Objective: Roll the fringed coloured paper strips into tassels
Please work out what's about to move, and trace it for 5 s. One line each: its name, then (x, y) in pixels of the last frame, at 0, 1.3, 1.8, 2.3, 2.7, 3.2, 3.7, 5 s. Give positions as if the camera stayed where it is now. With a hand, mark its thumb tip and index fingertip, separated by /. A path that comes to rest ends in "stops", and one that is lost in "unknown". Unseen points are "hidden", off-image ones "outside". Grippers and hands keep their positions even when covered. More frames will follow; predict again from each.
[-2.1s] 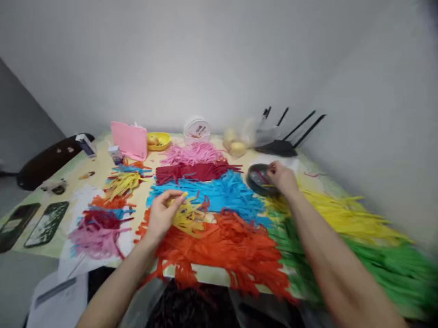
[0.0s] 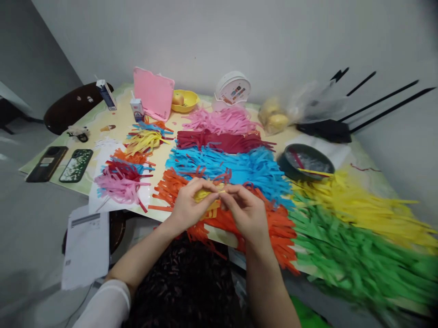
yellow fringed paper strip: (207, 197) (40, 193) (99, 189) (110, 192) stops
green fringed paper strip: hidden hidden hidden hidden hidden (417, 261) (431, 260) (326, 108)
left hand: (218, 193)/(217, 193) (89, 190)/(96, 185) (132, 183)/(133, 179) (296, 233)/(295, 221) (415, 280)/(410, 272) (402, 278)/(394, 262) (423, 264)/(417, 251) (268, 122)/(274, 119)
right hand: (221, 193)/(220, 198) (204, 207)/(201, 199) (260, 230)/(256, 221) (437, 294)/(422, 287) (412, 279)/(400, 260) (433, 280)/(415, 275) outside/(437, 264) outside/(437, 253)

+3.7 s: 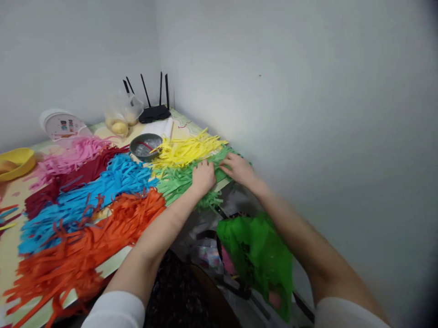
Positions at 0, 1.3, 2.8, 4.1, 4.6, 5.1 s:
green fringed paper strip: (215, 168) (53, 157) (49, 258) (48, 255) (46, 250) (44, 261)
left hand: (213, 173)/(211, 168) (28, 186)/(25, 185) (22, 271)/(40, 257) (32, 272)/(36, 270) (25, 268)/(17, 283) (26, 276)/(20, 289)
right hand: (221, 167)/(219, 167) (203, 173)/(200, 170) (59, 245)/(57, 240) (61, 240)/(71, 240) (60, 228)/(76, 217) (56, 250)/(72, 247)

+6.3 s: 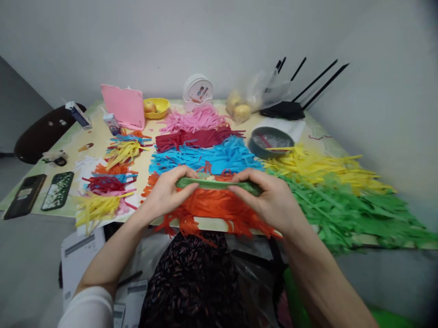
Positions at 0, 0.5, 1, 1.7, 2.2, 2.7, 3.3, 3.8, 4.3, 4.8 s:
green fringed paper strip: (212, 184) (215, 186) (214, 186) (216, 189) (213, 199) (206, 195) (215, 171) (197, 168) (194, 173) (193, 182)
left hand: (197, 185)/(193, 187) (197, 187)/(203, 189) (201, 187)/(203, 187) (199, 189)/(200, 193) (206, 198)/(206, 200) (193, 196)/(203, 196) (203, 169)/(205, 166) (189, 155)/(191, 157) (191, 161)/(192, 162) (195, 172)/(196, 173)
right hand: (230, 185)/(230, 186) (236, 190)/(230, 193) (233, 188)/(228, 185) (235, 193)/(227, 195) (230, 214)/(212, 212) (203, 201)/(204, 206) (206, 170)/(202, 171) (252, 134)/(254, 131) (266, 129)/(265, 130) (204, 173)/(202, 172)

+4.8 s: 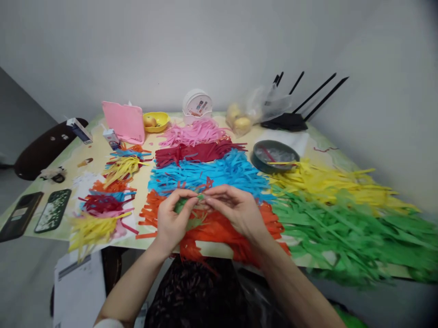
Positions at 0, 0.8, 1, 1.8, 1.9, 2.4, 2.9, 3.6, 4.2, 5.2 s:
green fringed paper strip: (193, 210) (192, 227) (193, 228) (186, 227) (185, 227) (94, 171) hidden hidden hidden (119, 174)
green fringed paper strip: hidden hidden hidden hidden hidden hidden hidden (369, 227) (394, 225) (304, 136)
left hand: (195, 198)/(197, 198) (196, 211)/(195, 213) (200, 216)/(195, 214) (195, 214)/(196, 211) (189, 215)/(190, 212) (124, 156)/(124, 159) (152, 148)/(143, 156) (382, 237)/(363, 235) (406, 233)/(389, 233) (280, 135)/(279, 135)
right hand: (205, 202)/(203, 198) (200, 211)/(198, 212) (203, 209)/(202, 212) (206, 205)/(209, 212) (203, 206)/(205, 213) (204, 220)/(199, 214) (297, 235)/(288, 230) (392, 250)/(383, 240) (421, 244)/(401, 238) outside/(423, 222)

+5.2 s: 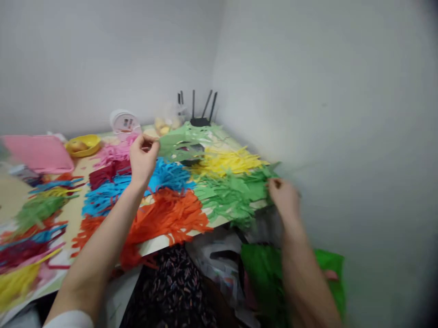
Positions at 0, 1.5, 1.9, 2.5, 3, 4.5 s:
green fringed paper strip: (179, 141) (139, 218) (134, 226) (140, 230) (140, 225) (143, 221)
left hand: (159, 145)/(158, 145) (103, 234)/(113, 231) (103, 240)/(119, 221) (121, 239)/(113, 248) (114, 233)/(122, 226) (114, 230)/(125, 229)
right hand: (263, 174)/(258, 175) (150, 212)/(137, 223) (152, 217)/(135, 237) (141, 229)/(147, 231) (150, 219)/(145, 221) (152, 219)/(147, 224)

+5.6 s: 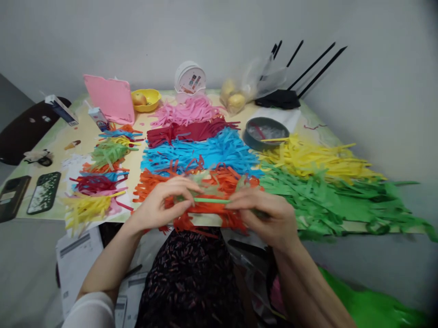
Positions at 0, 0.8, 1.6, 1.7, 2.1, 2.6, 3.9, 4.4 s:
green fringed paper strip: (211, 200) (198, 193) (194, 178) (191, 183) (195, 181) (187, 189) (182, 210) (181, 205)
left hand: (196, 203)/(201, 208) (190, 191)/(198, 192) (181, 166)/(184, 166) (183, 168)/(185, 169) (187, 167)/(191, 162) (188, 174)/(187, 175) (187, 199)/(187, 201) (188, 200)/(188, 198)
right hand: (237, 204)/(224, 212) (199, 202)/(201, 205) (246, 127)/(240, 131) (260, 120)/(256, 124) (252, 132)/(257, 129) (203, 169)/(202, 168) (190, 198)/(188, 198) (195, 194)/(195, 197)

